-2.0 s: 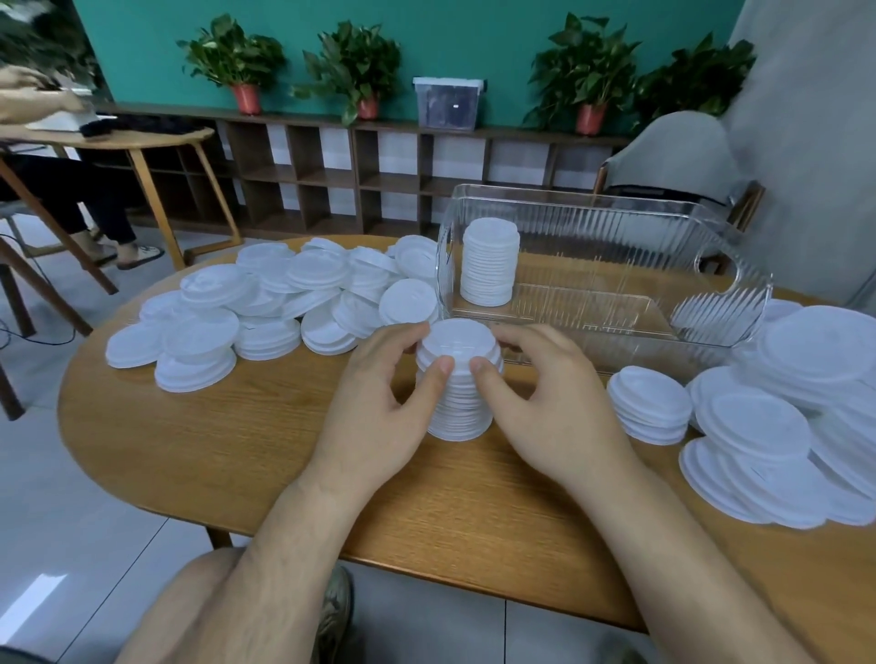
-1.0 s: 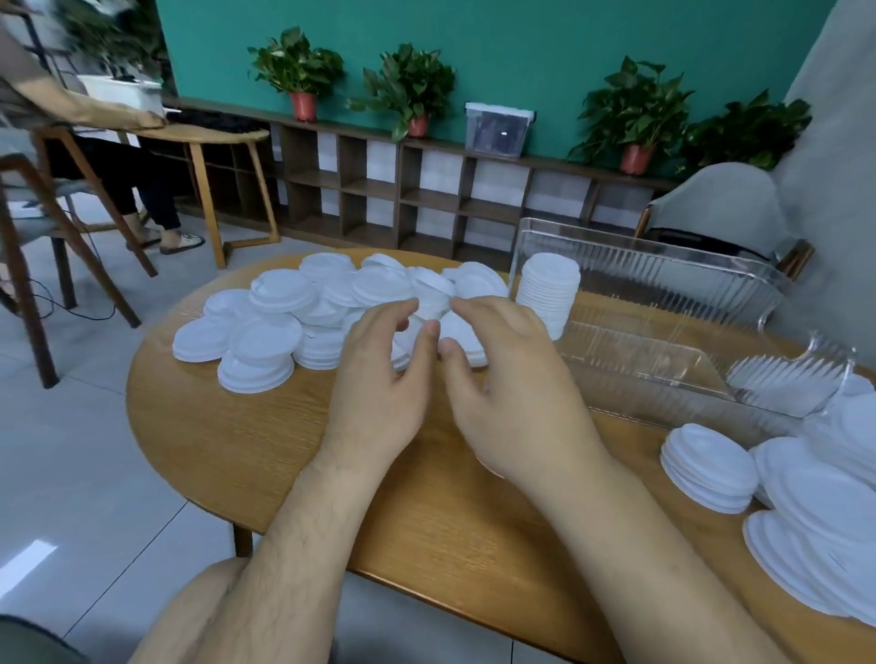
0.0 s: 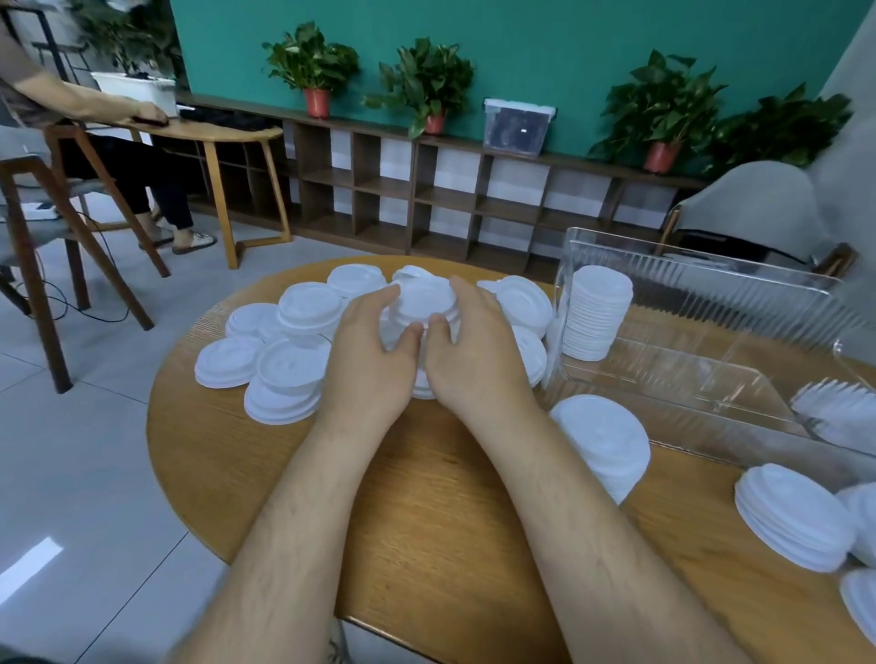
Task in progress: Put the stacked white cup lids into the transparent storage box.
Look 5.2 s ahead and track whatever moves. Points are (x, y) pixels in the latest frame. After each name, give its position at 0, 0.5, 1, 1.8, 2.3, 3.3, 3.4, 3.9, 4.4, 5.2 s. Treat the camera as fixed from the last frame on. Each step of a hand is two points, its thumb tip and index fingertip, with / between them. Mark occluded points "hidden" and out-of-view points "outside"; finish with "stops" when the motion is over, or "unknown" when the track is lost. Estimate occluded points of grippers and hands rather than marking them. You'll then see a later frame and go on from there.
few nested white cup lids: (423, 300) (572, 382) (605, 416) hidden hidden hidden hidden hidden hidden hidden
few nested white cup lids: (385, 309) (385, 309) (385, 309) (385, 309) (385, 309) (435, 343) (459, 345) (597, 400) hidden hidden
left hand: (414, 320)/(399, 283) (541, 396)/(537, 344) (583, 429)/(583, 384) (493, 358)/(489, 323) (394, 351)/(383, 337) (418, 350)/(400, 323) (444, 356)/(423, 321) (596, 424)/(576, 369) (599, 446)/(588, 393) (606, 441)/(597, 395)
right hand: (436, 312)/(454, 271) (594, 403)/(602, 357) (628, 449)/(636, 406) (519, 377)/(519, 335) (410, 356)/(417, 344) (445, 348)/(460, 305) (470, 352)/(485, 308) (622, 430)/(633, 391) (622, 451)/(633, 416) (634, 445)/(636, 412)

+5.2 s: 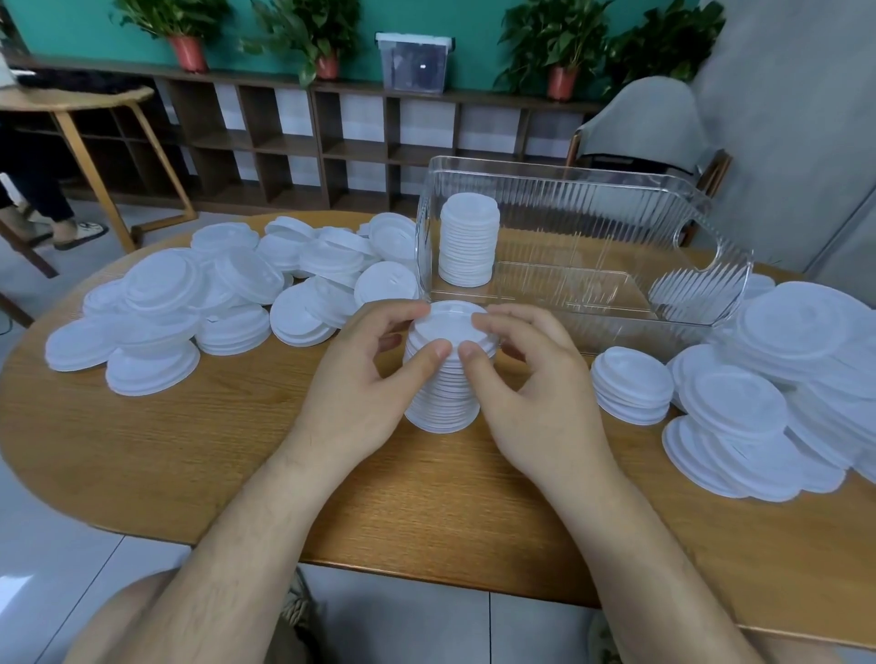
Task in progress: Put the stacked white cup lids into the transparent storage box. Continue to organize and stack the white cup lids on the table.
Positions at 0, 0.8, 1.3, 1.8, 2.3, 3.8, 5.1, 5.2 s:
tall stack of white cup lids: (445, 378) (442, 377) (443, 372) (593, 179) (556, 260) (539, 247) stops
left hand: (443, 347)/(435, 307) (455, 392)/(435, 306) (460, 438)/(429, 338) (602, 248)/(560, 176) (568, 311)/(536, 258) (524, 267)/(528, 233) (403, 319)/(370, 276) (405, 320)/(369, 274)
right hand: (467, 345)/(473, 317) (460, 360)/(470, 314) (454, 370)/(458, 326) (621, 159)/(623, 129) (572, 243)/(567, 224) (551, 259)/(543, 239) (413, 352)/(414, 321) (415, 350)/(416, 320)

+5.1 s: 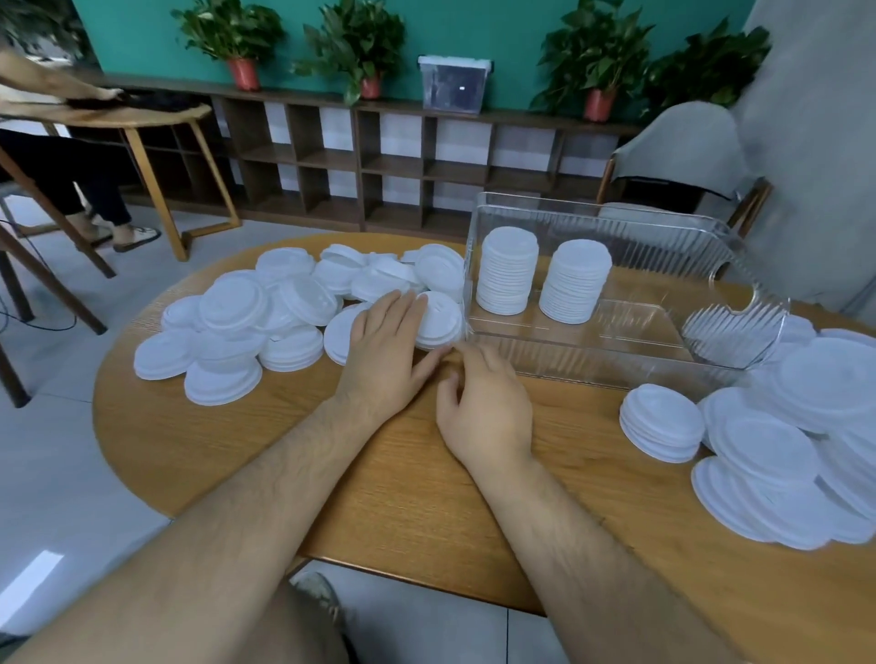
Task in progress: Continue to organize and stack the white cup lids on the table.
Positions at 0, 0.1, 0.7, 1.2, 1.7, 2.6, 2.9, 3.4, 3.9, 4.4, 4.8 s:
short stack of white cup lids: (437, 318) (437, 318) (408, 371) (438, 445) (408, 426) stops
few nested white cup lids: hidden hidden (437, 368) (437, 368) (431, 368) (437, 434) (435, 435) (431, 428) (415, 420) (409, 423) hidden
left hand: (446, 347)/(416, 304) (447, 347)/(415, 302) (425, 399)/(397, 346) (445, 472)/(430, 398) (413, 383)/(415, 359) (424, 460)/(419, 402) (426, 465)/(418, 405) (424, 457)/(414, 400) (410, 442)/(400, 390) (404, 442)/(394, 391) (402, 417)/(379, 368)
right hand: (454, 379)/(456, 349) (456, 377)/(457, 348) (454, 382)/(453, 354) (471, 389)/(461, 375) (463, 386)/(459, 355) (456, 449)/(460, 410) (449, 456)/(448, 404) (447, 448)/(448, 405) (433, 442)/(435, 403) (426, 444)/(426, 406) (427, 415)/(429, 381)

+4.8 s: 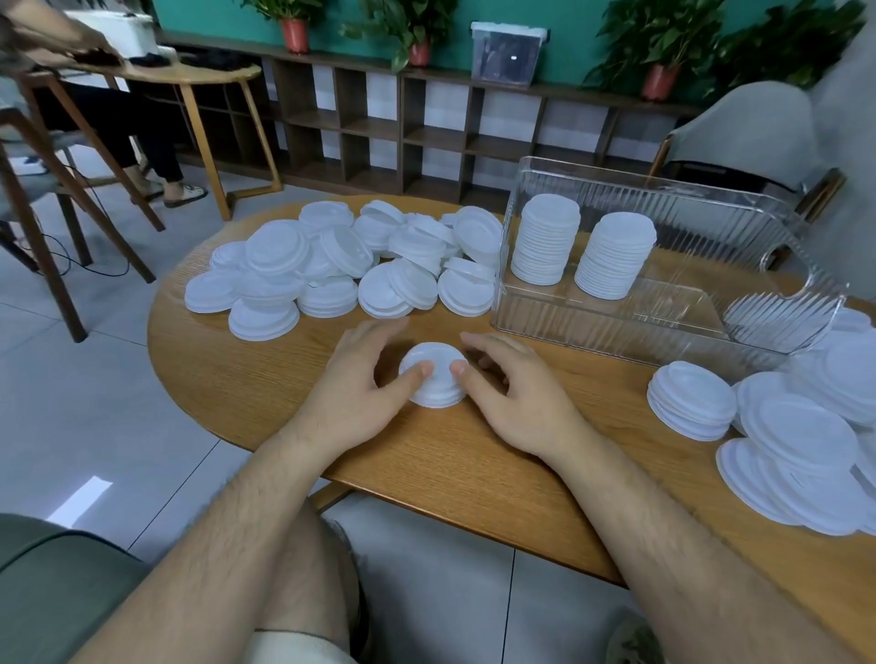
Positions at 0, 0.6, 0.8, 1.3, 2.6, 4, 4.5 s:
few nested white cup lids: (413, 283) (413, 283) (412, 282) (425, 312) (433, 365) hidden hidden
few nested white cup lids: (381, 288) (381, 288) (381, 288) (381, 288) (381, 288) (441, 350) (434, 363)
left hand: (431, 365)/(412, 319) (409, 297)/(392, 262) (410, 304)/(390, 266) (424, 332)/(403, 292) (436, 386)/(420, 339) (440, 372)/(427, 324) (429, 387)/(421, 343)
right hand: (455, 366)/(459, 337) (434, 295)/(435, 282) (439, 296)/(434, 282) (451, 336)/(455, 304) (451, 382)/(453, 349) (456, 369)/(461, 341) (448, 386)/(448, 352)

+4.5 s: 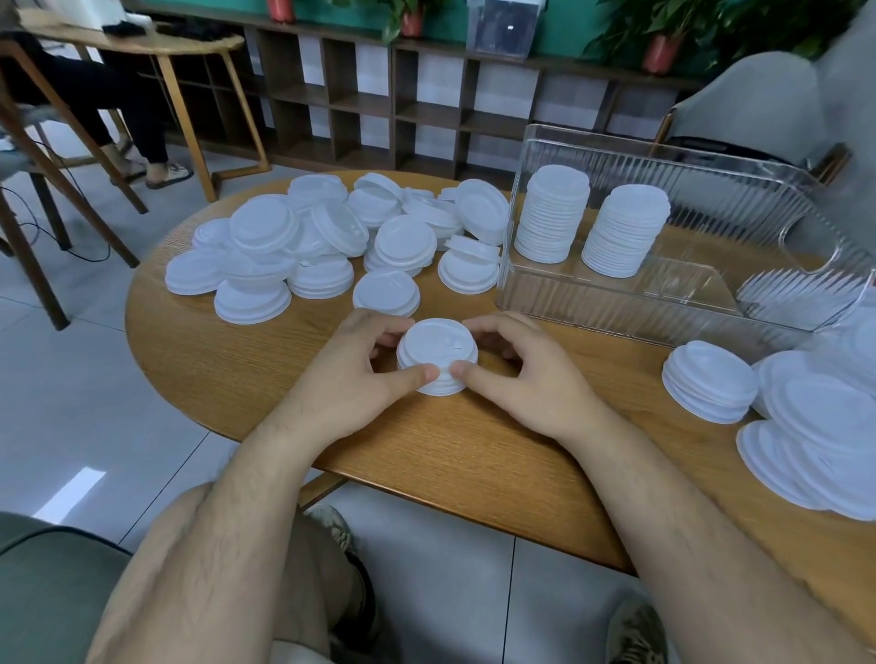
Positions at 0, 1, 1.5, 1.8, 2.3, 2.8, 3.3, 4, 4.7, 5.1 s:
few nested white cup lids: (386, 293) (382, 292) (406, 286) (436, 303) (441, 316) (436, 346) (433, 347) hidden hidden hidden
few nested white cup lids: (339, 227) (339, 227) (339, 227) (339, 227) (339, 227) (339, 227) (339, 227) (341, 223) (342, 218) (385, 241)
left hand: (433, 371)/(423, 324) (381, 305)/(365, 297) (413, 303)/(389, 271) (437, 326)/(421, 287) (437, 346)/(427, 293) (429, 380)/(426, 324) (421, 379)/(423, 319) (374, 225)/(347, 186) (340, 243)/(315, 181) (385, 271)/(367, 207)
right hand: (453, 369)/(453, 333) (413, 293)/(419, 308) (441, 288)/(432, 278) (461, 312)/(463, 288) (465, 327)/(461, 292) (458, 364)/(453, 329) (452, 370)/(444, 328) (403, 269)/(405, 231) (323, 238)/(314, 188) (363, 258)/(386, 199)

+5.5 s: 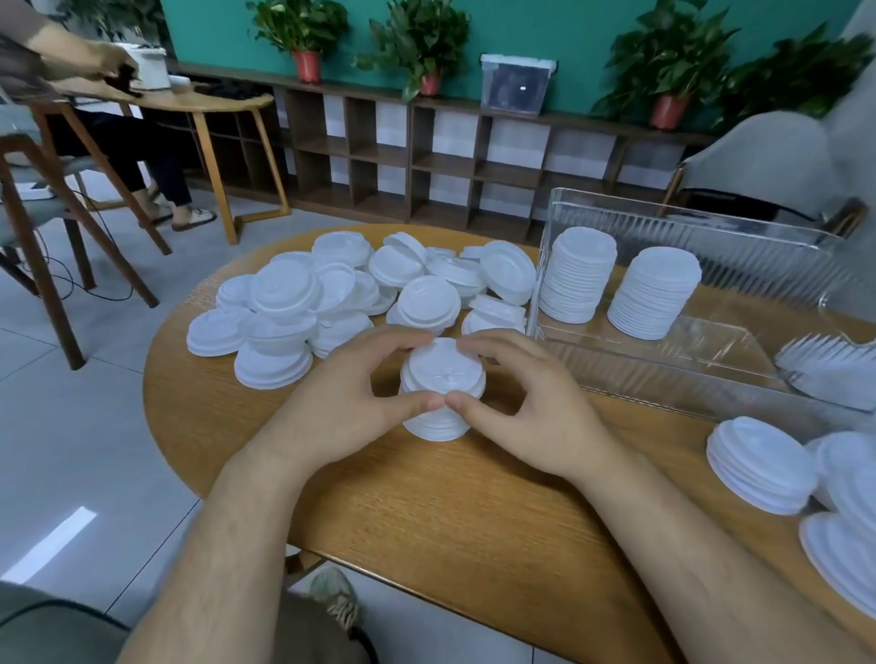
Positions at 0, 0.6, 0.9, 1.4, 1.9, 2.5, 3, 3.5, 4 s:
few nested white cup lids: (276, 331) (276, 331) (276, 331) (276, 331) (270, 335) (409, 327) (446, 366) (442, 380) (439, 383)
left hand: (441, 399)/(437, 336) (438, 407)/(438, 356) (422, 382)/(415, 328) (278, 331)/(257, 300) (272, 339)/(248, 312) (415, 369)/(388, 283) (447, 396)/(442, 335) (438, 403)/(440, 356) (433, 402)/(437, 360)
right hand: (451, 395)/(458, 350) (447, 412)/(448, 365) (435, 379)/(434, 341) (312, 323)/(302, 298) (296, 326)/(296, 329) (448, 319)/(439, 287) (471, 382)/(460, 354) (461, 406)/(459, 362) (458, 405)/(456, 363)

